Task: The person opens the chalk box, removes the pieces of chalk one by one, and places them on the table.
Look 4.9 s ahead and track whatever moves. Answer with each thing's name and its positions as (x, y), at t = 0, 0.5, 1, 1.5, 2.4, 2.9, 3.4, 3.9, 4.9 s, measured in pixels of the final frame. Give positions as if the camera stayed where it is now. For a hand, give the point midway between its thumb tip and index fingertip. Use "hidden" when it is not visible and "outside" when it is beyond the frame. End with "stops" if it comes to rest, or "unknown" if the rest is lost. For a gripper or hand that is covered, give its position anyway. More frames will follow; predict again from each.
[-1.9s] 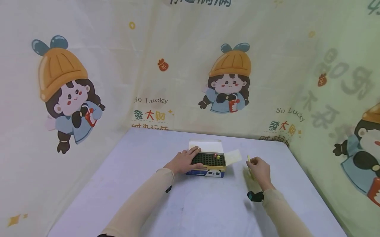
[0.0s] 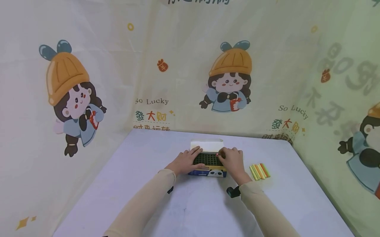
bright yellow chalk stick: (220, 157) (220, 157) (221, 155) (220, 154) (225, 146) (229, 144) (233, 145) (241, 147) (248, 152)
right hand: (220, 156) (220, 159) (224, 152) (221, 157) (225, 149) (229, 151) (235, 152) (243, 154) (250, 160)

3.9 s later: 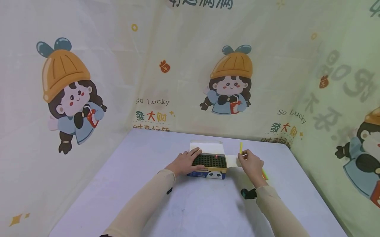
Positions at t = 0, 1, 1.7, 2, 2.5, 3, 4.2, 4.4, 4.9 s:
bright yellow chalk stick: (240, 149) (248, 154) (250, 161) (249, 165) (246, 169) stops
right hand: (242, 156) (249, 162) (251, 170) (252, 174) (252, 178) (252, 174) (249, 156) (246, 153) (234, 151)

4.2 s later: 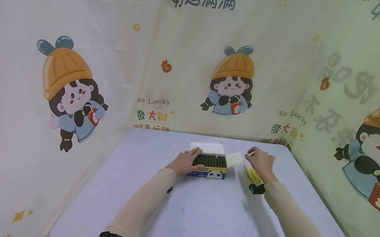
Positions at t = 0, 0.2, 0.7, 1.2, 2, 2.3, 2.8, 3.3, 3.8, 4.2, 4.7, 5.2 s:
pink chalk stick: (217, 157) (217, 157) (217, 157) (217, 157) (216, 156) (216, 155) (217, 155) (217, 154) (216, 155) (218, 153) (221, 150) (224, 146)
right hand: (249, 156) (247, 153) (235, 151) (221, 156) (217, 158) (218, 158) (218, 153) (217, 157) (216, 158) (217, 158) (220, 150) (225, 149)

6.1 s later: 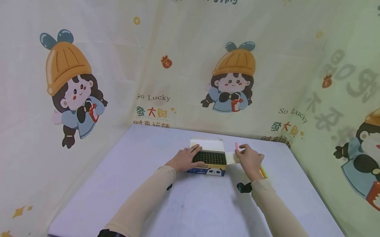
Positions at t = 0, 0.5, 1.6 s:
pink chalk stick: (236, 147) (245, 153) (244, 166)
right hand: (239, 151) (250, 153) (248, 166)

